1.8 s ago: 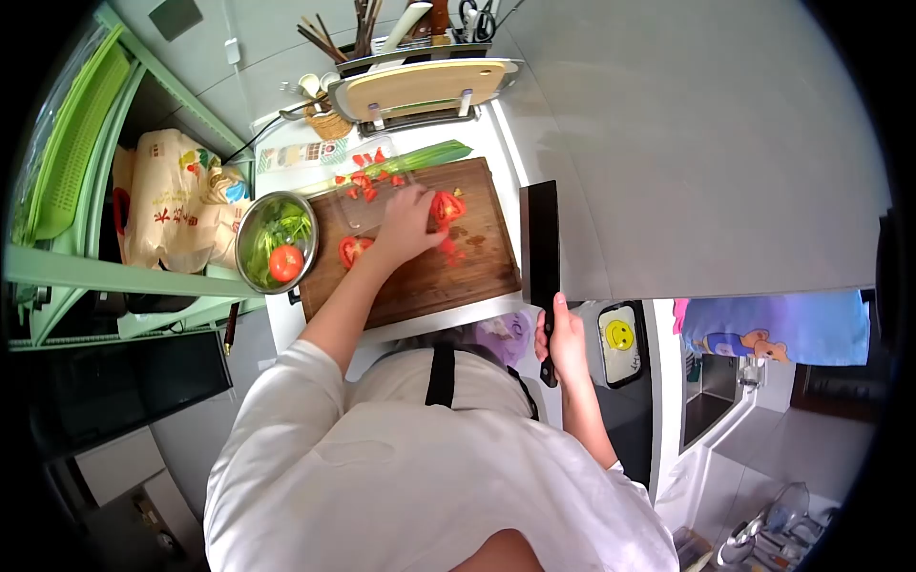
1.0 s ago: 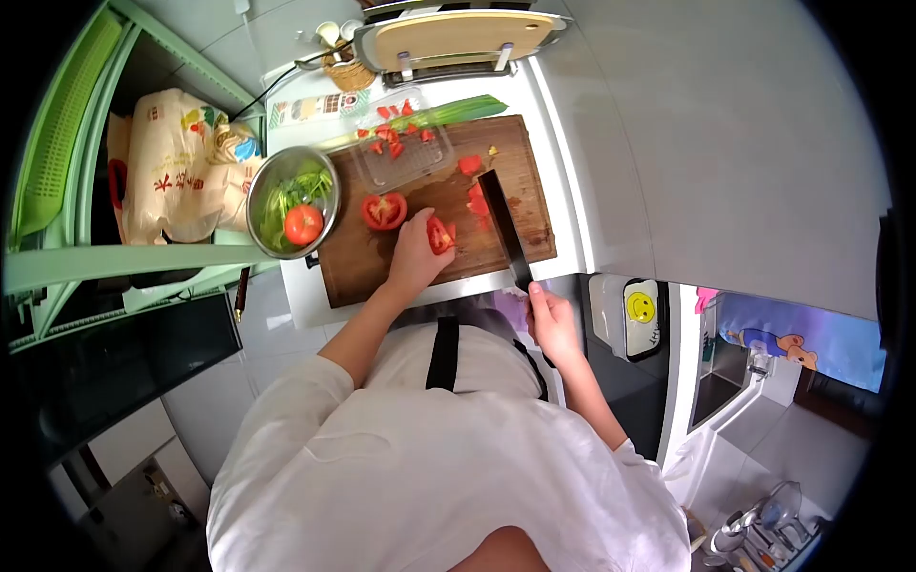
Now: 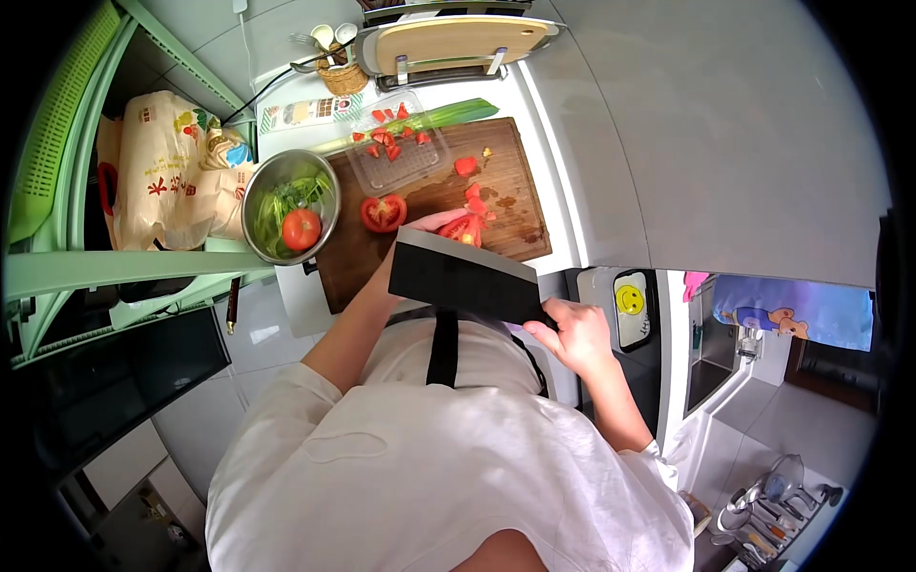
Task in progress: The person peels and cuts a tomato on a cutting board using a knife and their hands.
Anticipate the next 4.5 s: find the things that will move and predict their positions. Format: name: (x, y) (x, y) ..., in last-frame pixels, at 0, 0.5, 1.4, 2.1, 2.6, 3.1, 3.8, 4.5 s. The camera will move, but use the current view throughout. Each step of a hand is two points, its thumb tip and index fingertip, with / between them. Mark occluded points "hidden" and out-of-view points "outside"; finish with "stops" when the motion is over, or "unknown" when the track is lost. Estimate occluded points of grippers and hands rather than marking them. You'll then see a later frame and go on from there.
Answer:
black cleaver: (469, 279) (468, 264) (476, 250) (469, 252) (468, 247) (554, 188) (505, 134) (515, 134)
tomato half: (462, 230) (459, 215) (458, 201) (463, 207) (468, 209) (466, 218) (454, 237) (434, 220)
left hand: (454, 239)/(468, 213) (450, 225)/(455, 201) (452, 215)/(450, 192) (459, 218)/(457, 198) (459, 224)/(456, 207) (472, 239)/(464, 202) (457, 252)/(459, 219) (420, 214)/(422, 204)
right hand: (520, 329)/(549, 315) (523, 316)/(546, 307) (529, 312)/(544, 306) (518, 314)/(545, 305) (514, 309)/(543, 303) (532, 249)/(553, 261) (484, 235)/(500, 237) (474, 208)/(499, 208)

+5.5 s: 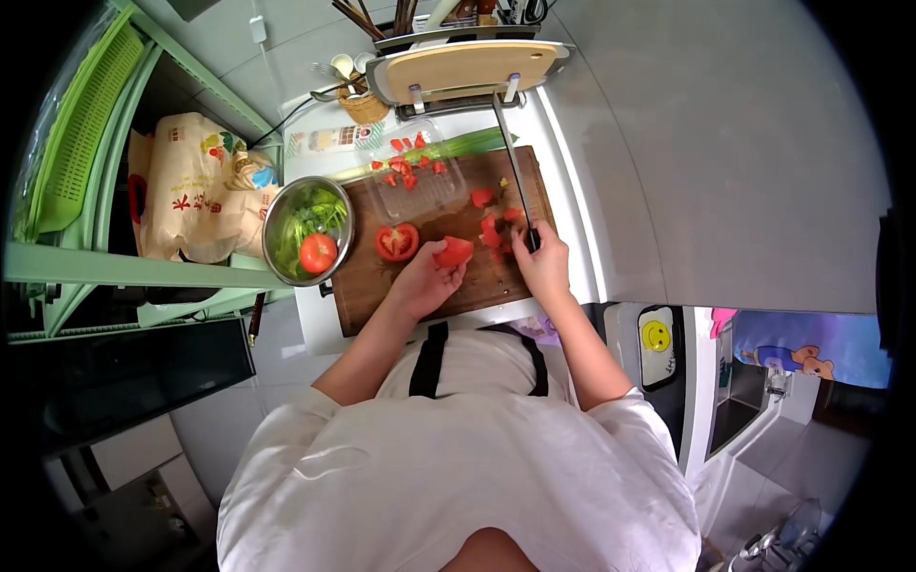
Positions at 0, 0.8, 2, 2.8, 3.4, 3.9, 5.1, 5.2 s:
black cleaver: (514, 169) (482, 247) (468, 273) (462, 279) (463, 278) (463, 278) (462, 289) (456, 286)
left hand: (440, 242)/(456, 243) (455, 279)/(450, 282) (461, 276)/(454, 255) (454, 272)/(452, 264) (454, 262)/(451, 257) (460, 266)/(457, 257) (463, 288)/(458, 275) (464, 287)/(460, 275)
right hand: (515, 233)/(525, 235) (516, 292)/(528, 308) (502, 321)/(519, 324) (492, 325)/(512, 332) (495, 323)/(518, 329) (496, 318)/(519, 324) (496, 328)/(524, 320) (493, 325)/(521, 317)

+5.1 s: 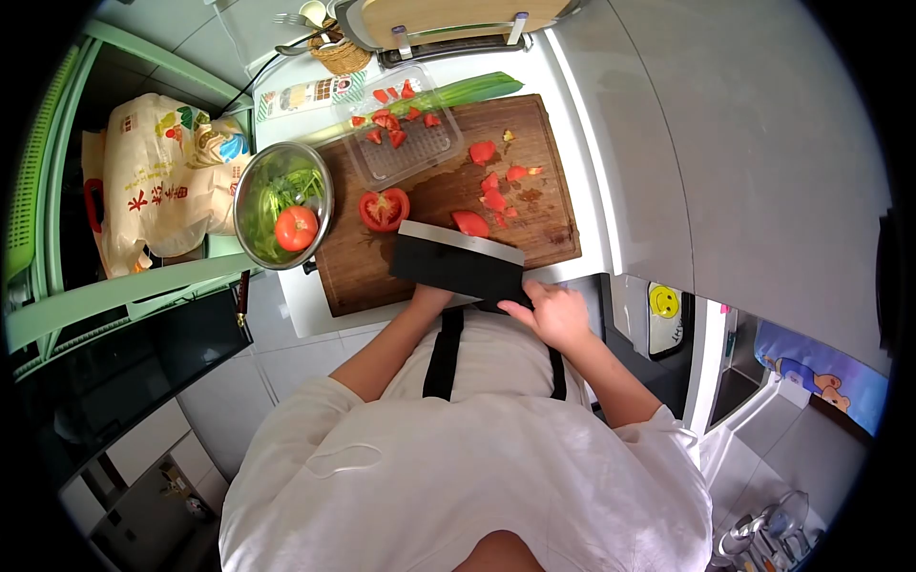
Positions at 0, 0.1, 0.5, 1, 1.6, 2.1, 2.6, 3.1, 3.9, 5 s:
black cleaver: (462, 263) (455, 259) (454, 252) (456, 245) (456, 241) (454, 236) (456, 233) (457, 225) (474, 226) (469, 196)
tomato half: (469, 225) (470, 222) (470, 218) (472, 213) (478, 214) (480, 211) (480, 208) (484, 203) (491, 199) hidden
left hand: (462, 257)/(456, 242) (464, 256)/(458, 241) (462, 248)/(456, 232) (463, 232)/(457, 207) (472, 231)/(463, 215) (472, 234)/(462, 216) (468, 233)/(460, 216) (471, 228)/(465, 214) stops
right hand: (502, 308)/(532, 297) (498, 305)/(529, 293) (495, 298)/(523, 286) (497, 294)/(518, 284) (492, 292)/(514, 286) (489, 288)/(514, 282) (487, 285)/(515, 279) (485, 278)/(512, 285) (502, 282)/(526, 295) (493, 252)/(516, 265)

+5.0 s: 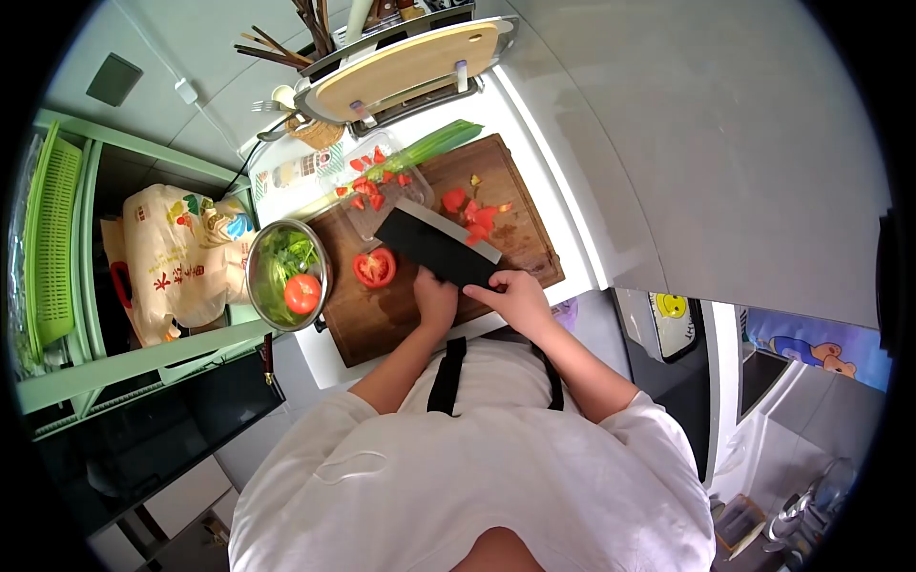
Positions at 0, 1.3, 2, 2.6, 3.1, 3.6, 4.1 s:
black cleaver: (442, 245) (456, 235) (477, 221) (528, 249) (516, 273) (473, 304) (476, 302)
tomato half: hidden hidden (453, 242) (479, 232) (472, 271) stops
left hand: (452, 269)/(447, 259) (464, 240)/(454, 230) (467, 238)/(456, 230) (496, 253)/(472, 219) (468, 289)/(468, 260) (456, 293)/(451, 272) (456, 294)/(449, 278)
right hand: (471, 291)/(497, 300) (485, 277)/(508, 297) (515, 265)/(529, 288) (555, 296)/(557, 326) (544, 314)/(552, 343) (510, 349)/(529, 355) (510, 349)/(527, 352)

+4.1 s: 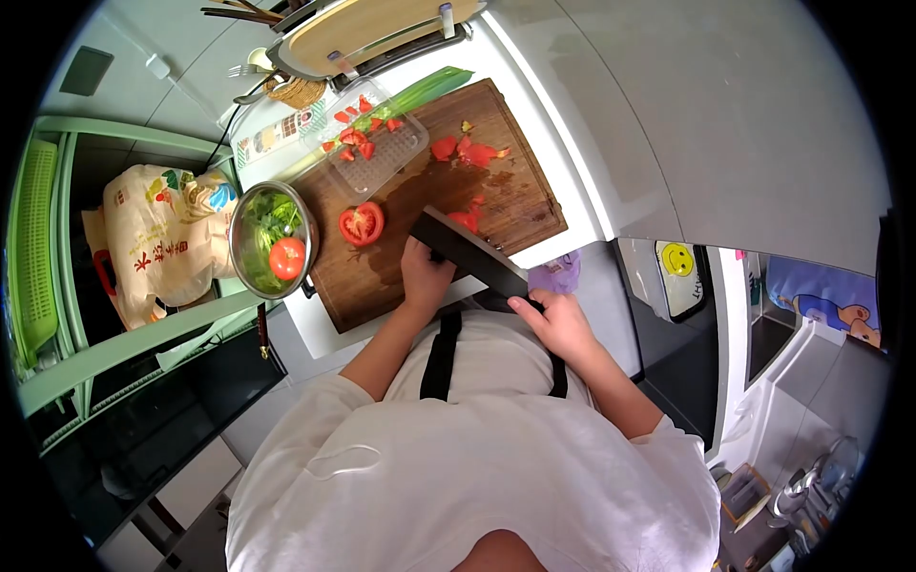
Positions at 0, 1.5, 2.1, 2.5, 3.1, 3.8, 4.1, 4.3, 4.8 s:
black cleaver: (472, 255) (462, 250) (463, 242) (458, 238) (483, 216) (468, 237) (464, 236) (459, 233) (474, 228)
right hand: (512, 304)/(531, 308) (504, 295)/(533, 295) (500, 285)/(532, 289) (498, 281)/(530, 282) (527, 257)/(547, 279) (510, 275)/(541, 288) (505, 273)/(535, 283) (501, 271)/(530, 279) (512, 261)/(539, 284)

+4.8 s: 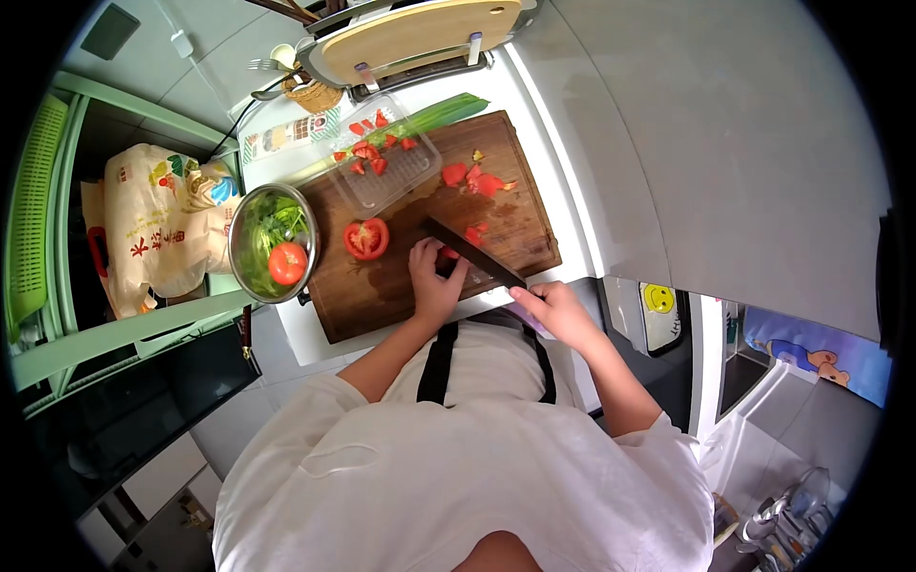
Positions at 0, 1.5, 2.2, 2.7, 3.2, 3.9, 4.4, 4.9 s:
black cleaver: (478, 256) (472, 258) (496, 233) (491, 243) (490, 245) (504, 217) (482, 240) (473, 230)
left hand: (463, 260)/(446, 247) (457, 261)/(445, 248) (469, 259)/(450, 251) (469, 257)/(450, 247) (470, 257)/(454, 247) (468, 262)/(459, 244) (479, 269)/(463, 238) (480, 263)/(465, 237)
right hand: (511, 291)/(533, 314) (496, 308)/(505, 335) (513, 278)/(509, 318) (505, 301)/(498, 338) (500, 303)/(493, 340) (521, 263)/(516, 303) (515, 281)/(521, 320) (501, 266)/(507, 304)

